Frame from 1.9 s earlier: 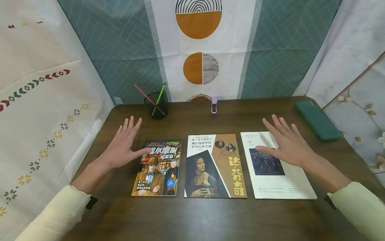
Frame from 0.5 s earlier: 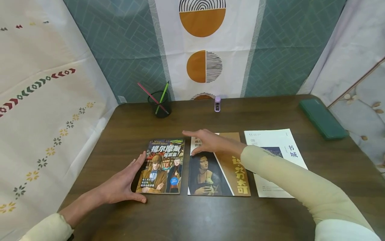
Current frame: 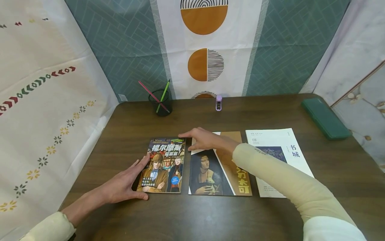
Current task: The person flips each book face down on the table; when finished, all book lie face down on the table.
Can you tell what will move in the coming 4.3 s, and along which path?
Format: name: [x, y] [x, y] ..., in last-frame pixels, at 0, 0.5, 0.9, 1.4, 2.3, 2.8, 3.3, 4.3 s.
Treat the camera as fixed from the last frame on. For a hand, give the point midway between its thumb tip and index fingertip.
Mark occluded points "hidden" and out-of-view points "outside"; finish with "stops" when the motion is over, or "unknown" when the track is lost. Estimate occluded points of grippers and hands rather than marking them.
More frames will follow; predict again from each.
small Sherlock Holmes comic book with black back: [163, 165] [163, 165] [163, 165] [163, 163] [160, 149] [158, 146] [158, 139] [158, 133]
left hand: [148, 175] [149, 176] [150, 179] [148, 175] [142, 156] [140, 153] [136, 148] [125, 144]
right hand: [181, 143] [178, 145] [178, 145] [179, 147] [177, 140] [178, 139] [179, 137] [187, 124]

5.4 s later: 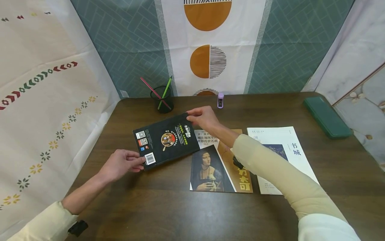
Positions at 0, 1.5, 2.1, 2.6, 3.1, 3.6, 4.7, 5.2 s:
small Sherlock Holmes comic book with black back: [167, 140] [168, 146] [169, 146] [169, 146] [167, 147] [165, 149] [164, 153] [164, 156]
left hand: [143, 161] [141, 155] [146, 146] [148, 149] [148, 151] [146, 155] [144, 165] [144, 172]
right hand: [185, 115] [180, 124] [186, 138] [187, 142] [186, 138] [183, 138] [181, 136] [181, 136]

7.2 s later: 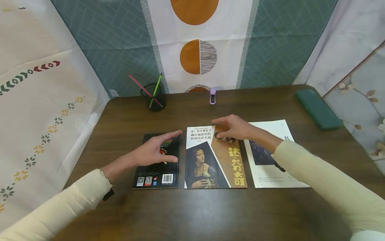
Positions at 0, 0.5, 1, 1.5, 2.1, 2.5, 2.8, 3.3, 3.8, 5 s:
ochre and white Da Vinci art book: [214, 156] [214, 156] [214, 156] [214, 156] [215, 154] [214, 149] [215, 143] [214, 136] [207, 125] [205, 117]
left hand: [177, 146] [191, 164] [192, 172] [194, 171] [192, 171] [190, 161] [187, 151] [183, 143] [172, 134] [162, 125]
right hand: [213, 129] [224, 133] [227, 135] [228, 136] [228, 137] [228, 137] [229, 133] [229, 131] [236, 129] [245, 117]

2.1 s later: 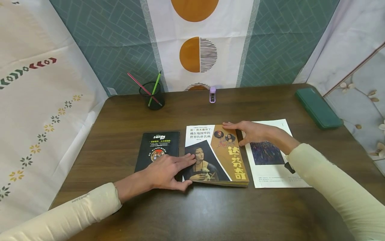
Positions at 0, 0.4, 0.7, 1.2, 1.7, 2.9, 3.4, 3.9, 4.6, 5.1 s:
ochre and white Da Vinci art book: [214, 153] [214, 148] [214, 142] [214, 136] [206, 125] [205, 116] [206, 115] [210, 125] [210, 136] [210, 141]
left hand: [192, 171] [189, 161] [186, 150] [182, 143] [171, 133] [161, 124] [162, 127] [172, 149] [186, 170] [191, 176]
right hand: [228, 136] [228, 136] [229, 132] [229, 130] [236, 128] [246, 117] [249, 109] [247, 96] [227, 94] [220, 97]

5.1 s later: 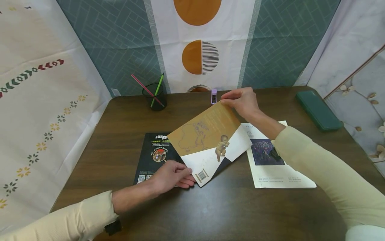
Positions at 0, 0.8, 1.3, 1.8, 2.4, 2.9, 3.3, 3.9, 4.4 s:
ochre and white Da Vinci art book: [211, 141] [211, 145] [211, 146] [211, 148] [211, 148] [211, 148] [211, 148] [211, 150] [211, 152]
left hand: [192, 175] [197, 179] [197, 181] [194, 177] [183, 139] [178, 142] [178, 149] [181, 157] [185, 163]
right hand: [221, 99] [213, 106] [212, 110] [209, 114] [214, 127] [231, 139] [239, 142] [240, 140] [239, 137]

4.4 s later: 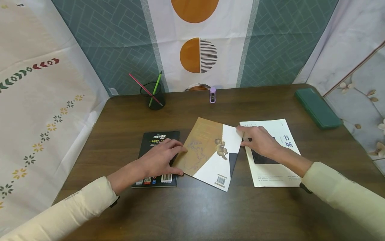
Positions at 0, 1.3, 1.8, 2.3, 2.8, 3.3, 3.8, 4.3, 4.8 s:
left hand: [183, 163] [186, 175] [186, 176] [187, 176] [188, 170] [202, 139] [237, 145] [255, 167] [257, 174]
right hand: [238, 136] [231, 133] [229, 132] [229, 132] [230, 128] [253, 117] [272, 116] [276, 120] [278, 122]

